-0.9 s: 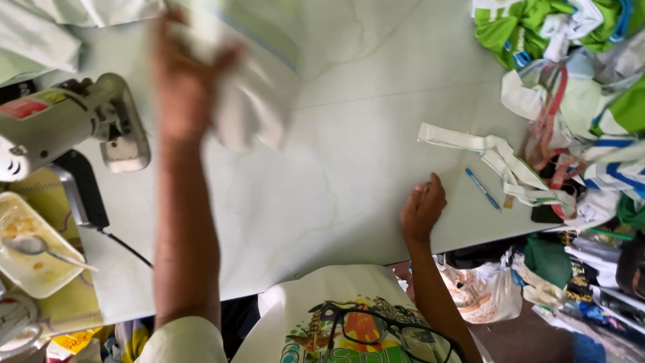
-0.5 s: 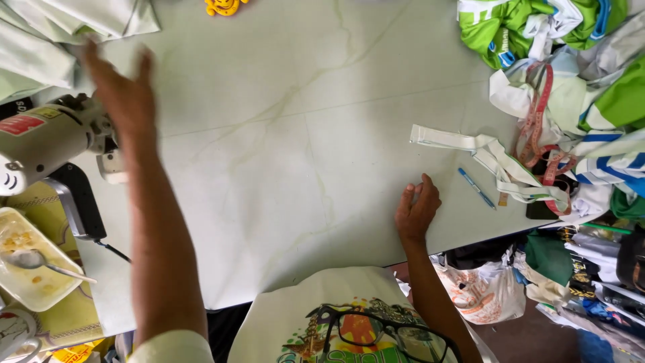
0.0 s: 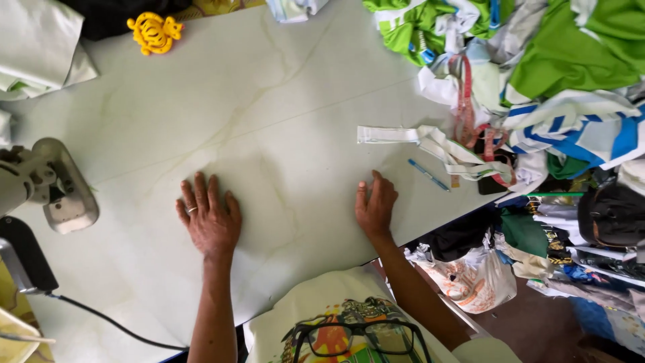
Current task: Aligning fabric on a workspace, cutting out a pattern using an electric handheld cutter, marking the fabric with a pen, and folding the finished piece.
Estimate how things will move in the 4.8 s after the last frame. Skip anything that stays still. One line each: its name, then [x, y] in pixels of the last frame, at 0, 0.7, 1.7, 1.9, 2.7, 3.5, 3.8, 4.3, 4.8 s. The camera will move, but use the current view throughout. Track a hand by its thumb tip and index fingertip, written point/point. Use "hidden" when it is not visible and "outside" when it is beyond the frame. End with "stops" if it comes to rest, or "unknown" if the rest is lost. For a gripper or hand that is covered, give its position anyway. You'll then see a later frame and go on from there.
lime green and white jersey fabric: [574, 55] [574, 55] [574, 55] [574, 55] [574, 55] [585, 50] [614, 45] [554, 47] [487, 49]
right hand: [361, 184]/[372, 174] [358, 186]/[370, 177] [359, 188]/[371, 177] [359, 188]/[371, 177] [382, 162]/[392, 150] [615, 39]/[620, 28] outside unknown

